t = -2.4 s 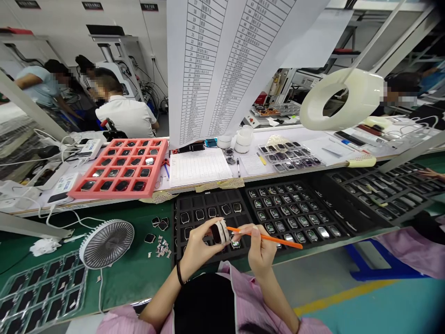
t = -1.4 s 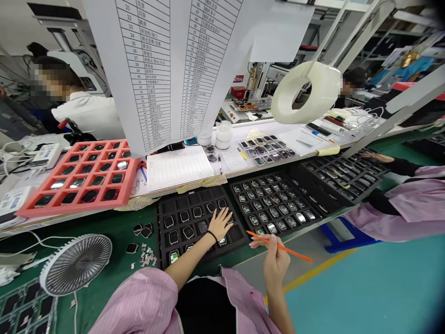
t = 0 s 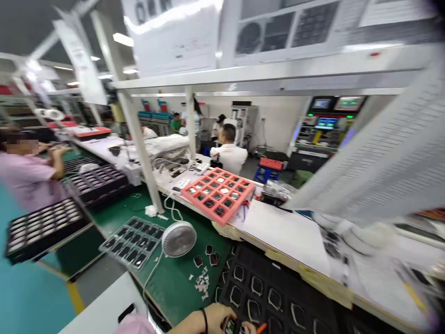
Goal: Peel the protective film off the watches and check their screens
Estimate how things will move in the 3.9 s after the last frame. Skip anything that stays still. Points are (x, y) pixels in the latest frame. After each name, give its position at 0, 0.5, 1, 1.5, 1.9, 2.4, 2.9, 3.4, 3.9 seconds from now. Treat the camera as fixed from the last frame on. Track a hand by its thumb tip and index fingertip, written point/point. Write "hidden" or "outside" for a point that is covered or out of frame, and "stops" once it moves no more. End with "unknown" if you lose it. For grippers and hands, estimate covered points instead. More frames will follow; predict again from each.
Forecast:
orange plastic stick: hidden hidden (273, 306) (281, 291) (283, 300) (284, 299) (287, 301) (281, 300) (282, 300)
silver smartwatch body: (230, 326) (227, 315) (222, 297) (254, 293) (256, 301) (256, 299) (259, 291) (251, 286) (251, 286)
silver smartwatch body: hidden hidden (250, 300) (263, 290) (265, 295) (267, 297) (268, 295) (264, 290) (265, 293)

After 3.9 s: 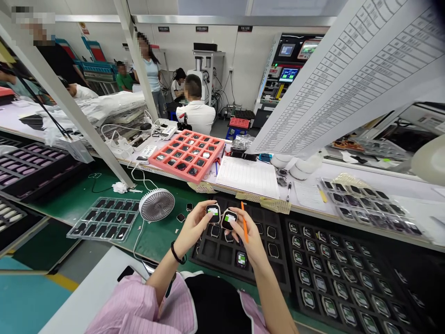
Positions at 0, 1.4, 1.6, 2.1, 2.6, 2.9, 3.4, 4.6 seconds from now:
left hand: (213, 212)/(216, 203) (218, 215)/(219, 208) (215, 211)/(220, 211) (219, 216)/(219, 207) (220, 218)/(220, 210) (222, 218)/(219, 209) (217, 211)/(222, 205) (225, 225)/(223, 205)
right hand: (231, 219)/(230, 210) (233, 219)/(232, 211) (237, 216)/(231, 213) (234, 220)/(233, 211) (232, 222)/(231, 212) (230, 223)/(231, 212) (230, 220)/(231, 214) (239, 216)/(232, 211)

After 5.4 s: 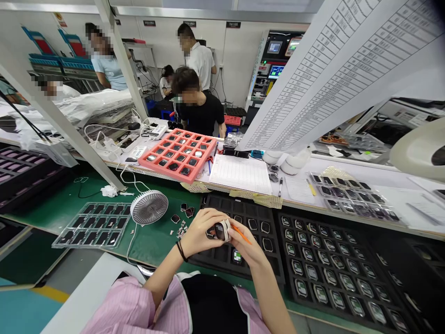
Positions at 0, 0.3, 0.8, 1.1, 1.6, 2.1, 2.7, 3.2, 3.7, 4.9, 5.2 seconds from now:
orange plastic stick: (240, 233) (240, 234) (259, 230) (273, 256) (273, 260) (273, 263) (247, 233) (250, 229) (235, 235) (261, 255) (258, 253)
silver smartwatch body: (220, 231) (221, 231) (220, 229) (221, 232) (223, 233) (224, 234) (222, 229) (216, 229) (207, 235) (205, 246) (205, 246)
silver smartwatch body: (227, 229) (228, 228) (226, 227) (228, 230) (231, 233) (232, 232) (232, 227) (231, 224) (231, 234) (229, 247) (229, 247)
left hand: (221, 235)/(229, 220) (219, 235)/(230, 220) (223, 235)/(229, 217) (221, 239)/(229, 219) (221, 240)/(230, 221) (222, 240)/(232, 220) (224, 234)/(232, 219) (232, 235)/(232, 214) (213, 243)/(212, 230) (242, 252)/(239, 250) (239, 249)/(241, 253)
right hand: (228, 229)/(222, 220) (228, 232)/(222, 220) (255, 224)/(241, 212) (275, 244)/(248, 248) (271, 245)/(246, 250) (269, 246)/(244, 254) (229, 232)/(242, 237) (239, 224)/(246, 234) (224, 231)/(232, 240) (257, 250)/(252, 252) (253, 250)/(250, 252)

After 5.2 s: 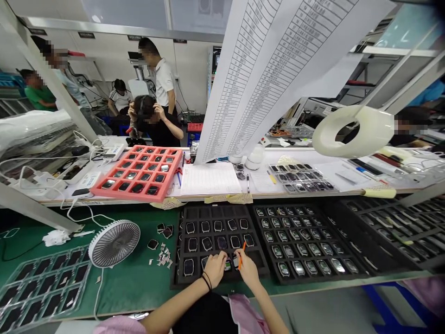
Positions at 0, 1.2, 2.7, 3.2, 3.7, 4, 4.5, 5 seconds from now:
orange plastic stick: (242, 255) (247, 240) stops
purple smartwatch body: (227, 264) (217, 242) stops
silver smartwatch body: (236, 262) (233, 241) (230, 242) (229, 240) (232, 244) (231, 245) (229, 246) (228, 247)
left hand: (224, 258)/(227, 261) (224, 243)/(225, 233) (217, 237)/(220, 228) (217, 238)/(220, 228) (219, 242)/(221, 230) (223, 248)/(221, 231) (217, 240)/(220, 230) (218, 244)/(219, 229)
right hand: (237, 254)/(235, 257) (237, 240)/(234, 232) (241, 238)/(235, 233) (234, 244)/(234, 232) (236, 241)/(235, 234) (237, 240)/(234, 234) (238, 239)/(234, 235) (235, 244)/(233, 235)

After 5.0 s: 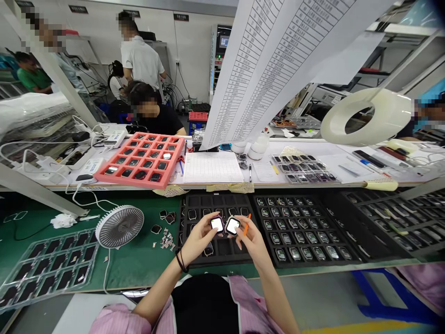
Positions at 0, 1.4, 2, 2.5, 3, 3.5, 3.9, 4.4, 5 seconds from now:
orange plastic stick: (247, 225) (245, 227) (244, 226) (243, 226) (245, 226) (237, 229) (233, 236) stops
purple smartwatch body: (217, 225) (217, 230) (217, 227) (215, 227) (216, 225) (222, 234) (220, 241) stops
silver smartwatch body: (233, 225) (235, 232) (233, 228) (231, 227) (233, 227) (230, 230) (228, 238) stops
left hand: (220, 227)/(221, 214) (219, 222)/(223, 222) (215, 223)/(220, 215) (217, 224)/(220, 215) (223, 234)/(220, 214) (224, 240)/(229, 223) (227, 249)/(226, 230) stops
right hand: (236, 227)/(234, 219) (232, 226)/(233, 224) (234, 227)/(233, 220) (230, 234)/(232, 221) (232, 230)/(233, 221) (229, 230)/(225, 222) (227, 236)/(222, 227) (227, 242)/(221, 233) (226, 242)/(222, 227)

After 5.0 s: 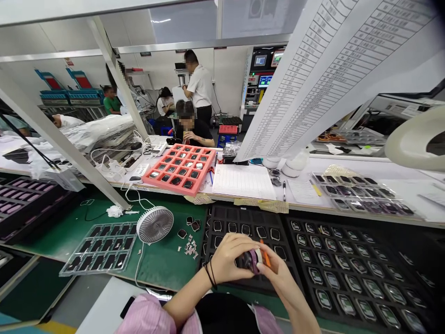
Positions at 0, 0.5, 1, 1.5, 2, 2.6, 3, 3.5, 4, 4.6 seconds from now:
orange plastic stick: (266, 259) (301, 268) (302, 272) (304, 277) (301, 278) (271, 260) (276, 257) (281, 256) (278, 276) (275, 292)
purple smartwatch body: (252, 261) (247, 250) (247, 251) (249, 254) (250, 255) (246, 246) (242, 246) (250, 249) (251, 260) (253, 271)
silver smartwatch body: (259, 257) (254, 249) (252, 251) (254, 250) (256, 251) (255, 245) (251, 245) (265, 247) (269, 269) (268, 272)
left hand: (256, 269)/(261, 248) (252, 261)/(252, 237) (249, 261)/(252, 239) (250, 262)/(256, 242) (251, 263)/(257, 243) (249, 254)/(255, 233) (256, 256)/(254, 229) (258, 260)/(256, 241) (255, 278)/(261, 269) (235, 270)/(242, 258)
right hand: (257, 260)/(253, 243) (304, 262)/(280, 267) (302, 268)/(280, 271) (285, 260)/(267, 268) (281, 261)/(263, 268) (250, 249)/(264, 256) (263, 243)/(269, 255) (267, 244)/(275, 257) (268, 266)/(274, 275) (267, 285)/(268, 291)

